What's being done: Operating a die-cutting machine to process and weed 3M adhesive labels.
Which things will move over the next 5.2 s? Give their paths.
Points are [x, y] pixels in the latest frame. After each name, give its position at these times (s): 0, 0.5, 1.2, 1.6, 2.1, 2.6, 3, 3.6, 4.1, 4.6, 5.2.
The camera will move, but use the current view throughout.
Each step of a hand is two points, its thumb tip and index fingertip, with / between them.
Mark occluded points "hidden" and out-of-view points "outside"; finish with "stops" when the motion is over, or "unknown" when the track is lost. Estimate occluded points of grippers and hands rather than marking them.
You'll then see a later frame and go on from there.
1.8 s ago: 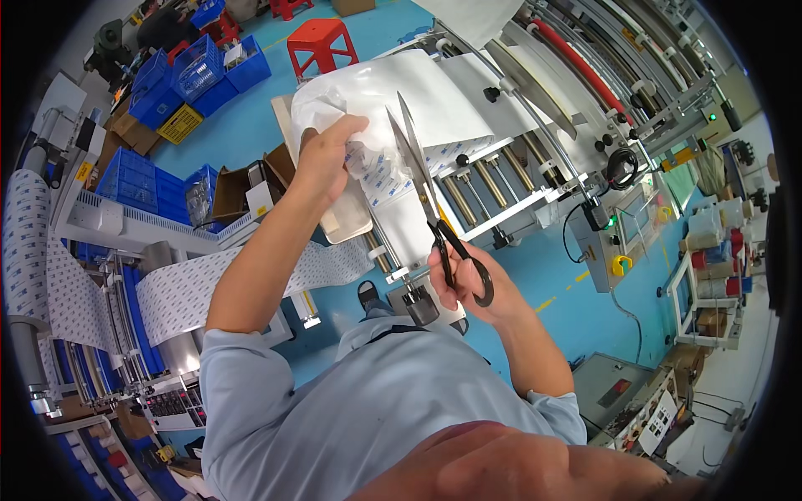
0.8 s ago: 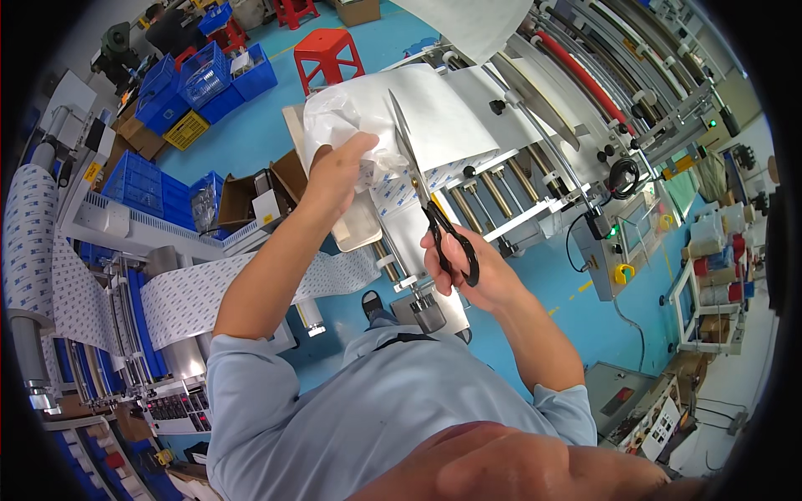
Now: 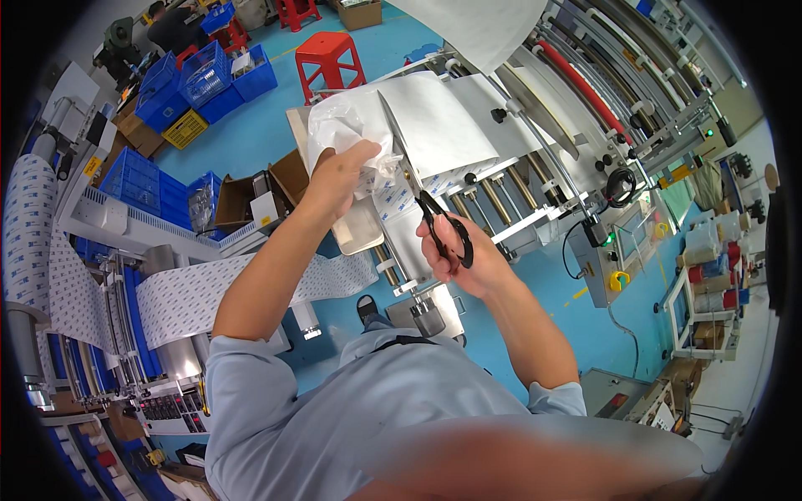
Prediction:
black-handled scissors: [419, 187] [413, 188] [427, 193] [425, 192] [428, 194] [433, 196] [434, 209] [432, 193] [432, 188] [413, 154] [411, 157]
crumpled white piece of adhesive sheet: [352, 135] [345, 134] [349, 136] [337, 136] [350, 137] [358, 134] [350, 113] [343, 128] [346, 131] stops
left hand: [377, 142]/[370, 141] [369, 142]/[364, 136] [376, 165]/[360, 136] [226, 159]/[314, 110] [361, 93]/[347, 96] [360, 108]/[360, 91] [347, 92]/[347, 76] [344, 91]/[347, 71] [350, 96]/[353, 75] [345, 98]/[351, 80] [345, 99]/[350, 82]
right hand: [439, 213]/[419, 236] [429, 223]/[418, 237] [451, 231]/[431, 247] [443, 235]/[433, 243] [433, 243]/[432, 245] [468, 240]/[438, 252] [469, 253]/[441, 260] [467, 228]/[441, 244] [458, 220]/[436, 241] [429, 185]/[418, 202] [417, 196]/[424, 210]

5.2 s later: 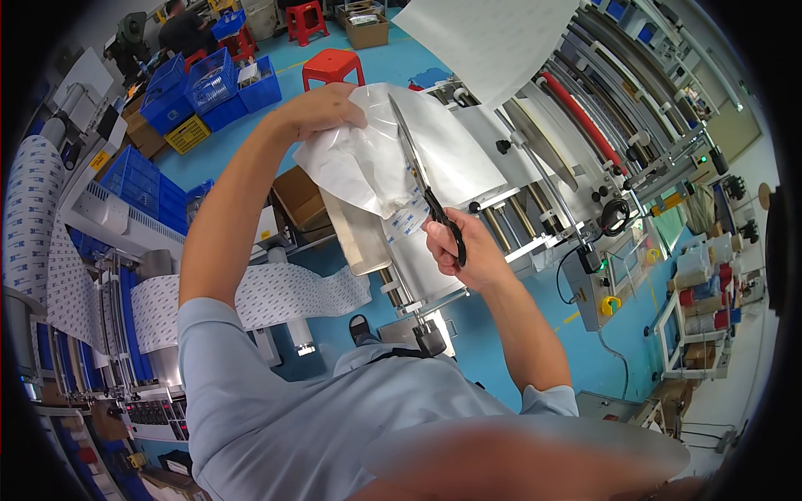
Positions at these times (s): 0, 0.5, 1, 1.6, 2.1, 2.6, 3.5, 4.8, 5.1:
black-handled scissors: [424, 185] [423, 181] [417, 181] [423, 182] [426, 185] [428, 183] [420, 198] [440, 199] [429, 195]
crumpled white piece of adhesive sheet: [360, 157] [356, 145] [355, 142] [356, 145] [351, 140] [351, 137] [360, 157] [349, 151] [350, 156]
left hand: [362, 123]/[366, 106] [355, 112]/[356, 104] [355, 104]/[352, 99] [361, 112]/[375, 75] [351, 102]/[369, 87] [350, 97]/[365, 83] [388, 106]/[365, 103] [376, 91]/[358, 94] [367, 96]/[360, 97]
right hand: [428, 223]/[433, 236] [451, 207]/[427, 231] [440, 209]/[419, 228] [446, 212]/[422, 229] [451, 216]/[430, 233] [453, 215]/[430, 233] [443, 235]/[418, 245] [472, 234]/[446, 252] [452, 224]/[436, 245]

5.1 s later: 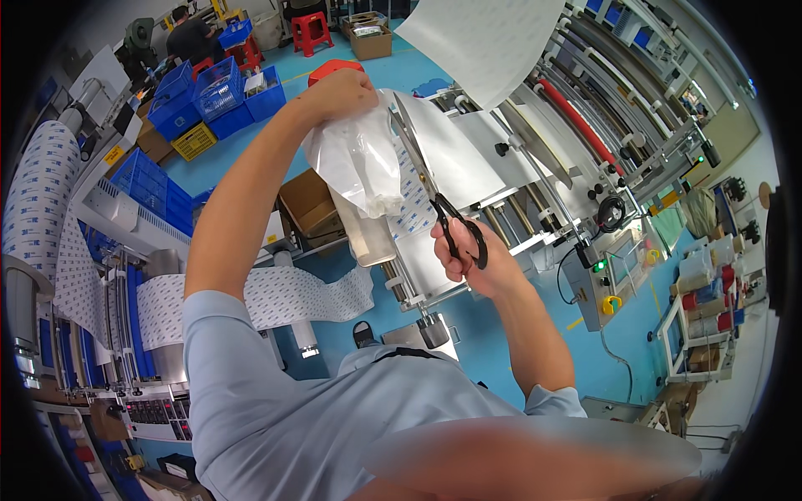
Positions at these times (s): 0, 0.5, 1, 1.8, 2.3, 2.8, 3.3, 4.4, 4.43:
black-handled scissors: [431, 189] [421, 177] [411, 170] [409, 176] [416, 152] [375, 162] [397, 245] outside outside
crumpled white piece of adhesive sheet: [357, 157] [353, 162] [352, 164] [304, 219] [358, 201] [362, 208] [333, 193] [532, 413] [534, 416]
left hand: [374, 101]/[366, 102] [367, 111]/[364, 109] [364, 117]/[361, 115] [336, 166]/[331, 160] [397, 180]/[400, 180] [387, 186]/[397, 191] [383, 178]/[382, 178] [580, 390]/[581, 381] [580, 394]/[581, 386]
right hand: [453, 216]/[438, 237] [437, 203]/[429, 225] [413, 193]/[414, 212] [431, 186]/[408, 215] [462, 169]/[424, 198] [396, 211]/[378, 230] [399, 341]/[391, 322] outside outside

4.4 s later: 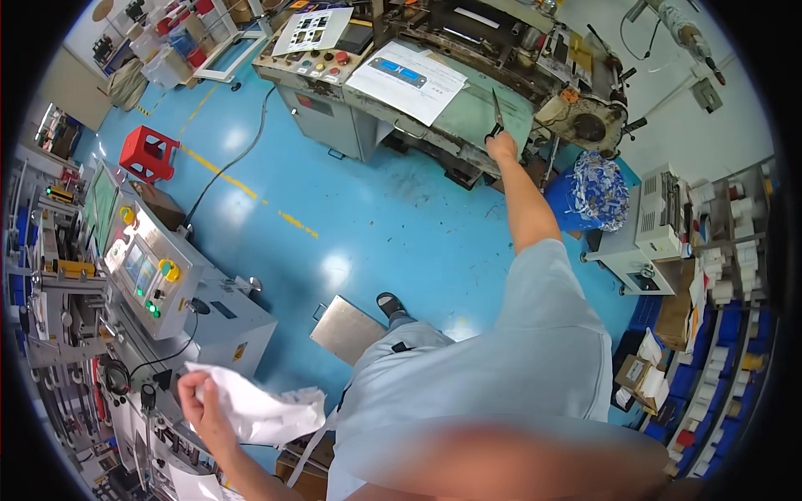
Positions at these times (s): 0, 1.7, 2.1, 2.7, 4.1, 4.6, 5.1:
crumpled white piece of adhesive sheet: [257, 408] [567, 272] hidden hidden hidden hidden hidden
left hand: [208, 384]/[205, 381] [467, 310]/[467, 311] [500, 307]/[496, 307] outside outside/[185, 500] outside [162, 499]/[164, 491]
right hand: [488, 138]/[495, 142] [575, 264]/[573, 261] [583, 201]/[582, 202] [350, 333]/[342, 326] [184, 452]/[173, 458] [161, 458]/[152, 458] [156, 471]/[152, 463]

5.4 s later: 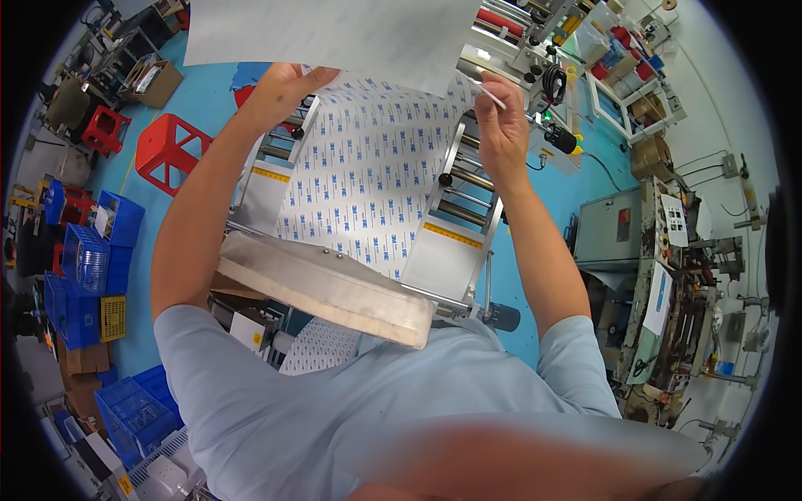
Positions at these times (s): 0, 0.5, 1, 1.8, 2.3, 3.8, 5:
left hand: [336, 71]/[316, 85] [347, 112]/[340, 104] [348, 101]/[340, 97] [299, 158]/[281, 158] [316, 122]/[298, 116] [336, 94]/[335, 101] [352, 78]/[345, 89]
right hand: [478, 98]/[478, 90] [448, 143]/[460, 123] [446, 129]/[466, 92] [451, 125]/[455, 105] [455, 111]/[450, 111] [439, 116]/[430, 116] [443, 110]/[441, 107]

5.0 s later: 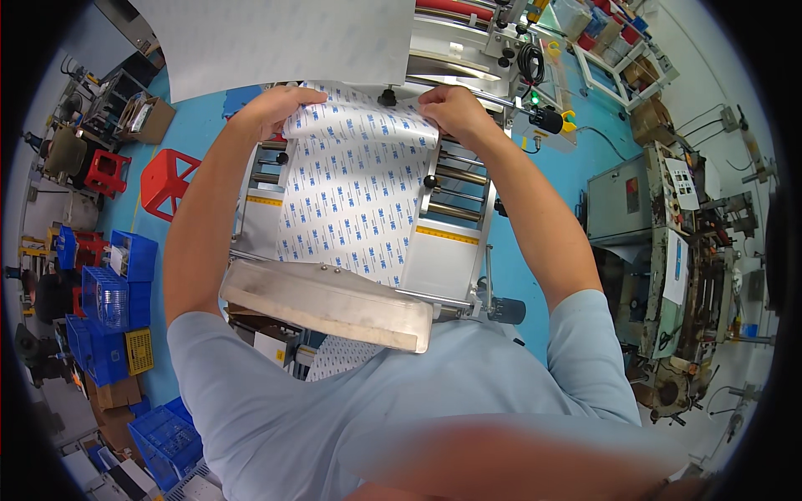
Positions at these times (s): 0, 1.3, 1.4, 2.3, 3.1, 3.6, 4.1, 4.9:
left hand: [325, 95]/[323, 106] [328, 90]/[320, 101] [326, 90]/[317, 101] [327, 95]/[320, 104] [322, 94]/[317, 103] [321, 79]/[310, 70] [324, 85]/[319, 77] [325, 78]/[324, 76]
right hand: [422, 111]/[420, 107] [424, 118]/[425, 113] [424, 118]/[423, 113] [437, 111]/[431, 105] [435, 109]/[429, 104] [434, 107]/[430, 104] [438, 106]/[433, 102] [460, 108]/[457, 103]

